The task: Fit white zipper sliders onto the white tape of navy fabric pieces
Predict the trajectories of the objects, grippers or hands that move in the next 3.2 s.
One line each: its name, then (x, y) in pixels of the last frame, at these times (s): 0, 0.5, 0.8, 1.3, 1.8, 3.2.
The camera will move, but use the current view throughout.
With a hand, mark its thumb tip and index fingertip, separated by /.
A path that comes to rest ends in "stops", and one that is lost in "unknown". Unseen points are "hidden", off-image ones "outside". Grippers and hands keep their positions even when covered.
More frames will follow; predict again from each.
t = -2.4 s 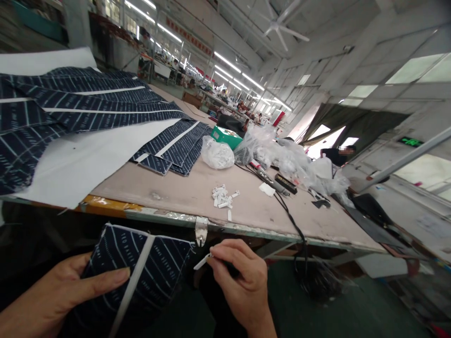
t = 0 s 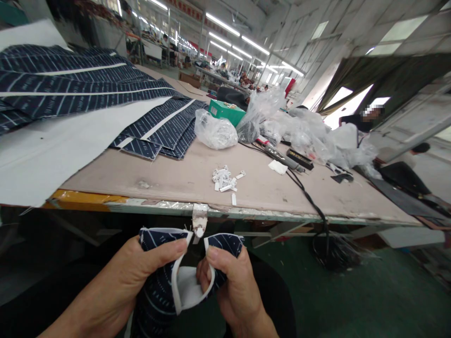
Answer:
navy patterned fabric piece with white zipper tape: (176, 277) (180, 268) (181, 266) (181, 263) (186, 257) (187, 259)
left hand: (191, 241)/(195, 237) (196, 240)/(204, 234) (198, 243)/(203, 241) (202, 238)/(203, 241) (204, 231)/(199, 232) (204, 236)/(200, 244)
right hand: (208, 250)/(212, 275) (205, 248)/(208, 264) (203, 248)/(209, 265) (202, 244)/(208, 261) (201, 235)/(201, 244) (201, 245)/(200, 252)

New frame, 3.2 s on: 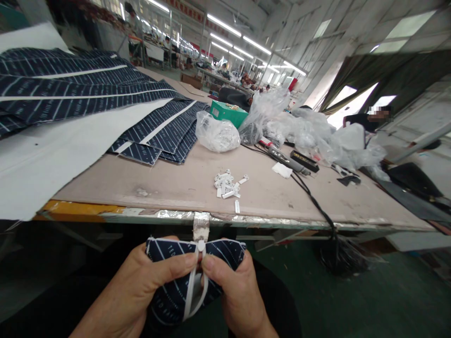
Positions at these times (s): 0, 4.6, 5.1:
white zipper slider: hidden (225, 254) (199, 245)
right hand: (203, 260)/(201, 266) (225, 254)/(221, 248) (197, 250)/(191, 249)

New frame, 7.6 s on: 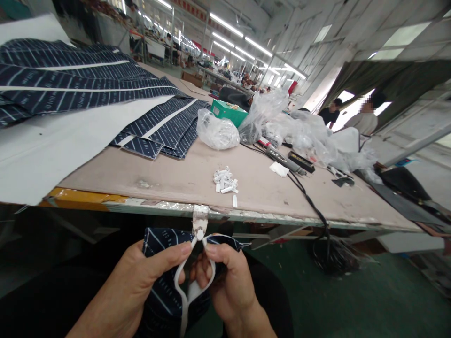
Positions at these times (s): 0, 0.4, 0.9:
right hand: (208, 249)/(209, 275) (206, 245)/(205, 273) (203, 241)/(200, 269)

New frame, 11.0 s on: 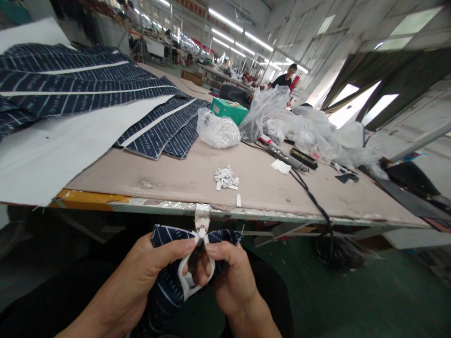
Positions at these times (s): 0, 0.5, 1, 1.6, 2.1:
navy patterned fabric piece with white zipper tape: (178, 269) (179, 268) (178, 267) (179, 268) (187, 263)
left hand: (200, 239)/(197, 265) (202, 238)/(198, 267) (205, 238)/(199, 264) (207, 237)/(198, 260) (203, 232)/(197, 246)
right hand: (210, 249)/(207, 268) (209, 247)/(206, 263) (210, 242)/(209, 264) (208, 242)/(207, 258) (205, 240)/(202, 245)

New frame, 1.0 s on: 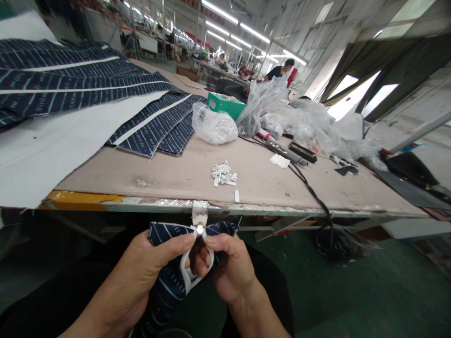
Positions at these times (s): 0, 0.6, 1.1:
navy patterned fabric piece with white zipper tape: (176, 265) (176, 265) (185, 261)
left hand: (202, 235)/(197, 261) (205, 234)/(196, 257) (201, 229)/(195, 243)
right hand: (208, 238)/(208, 260) (206, 238)/(205, 255) (204, 236)/(200, 242)

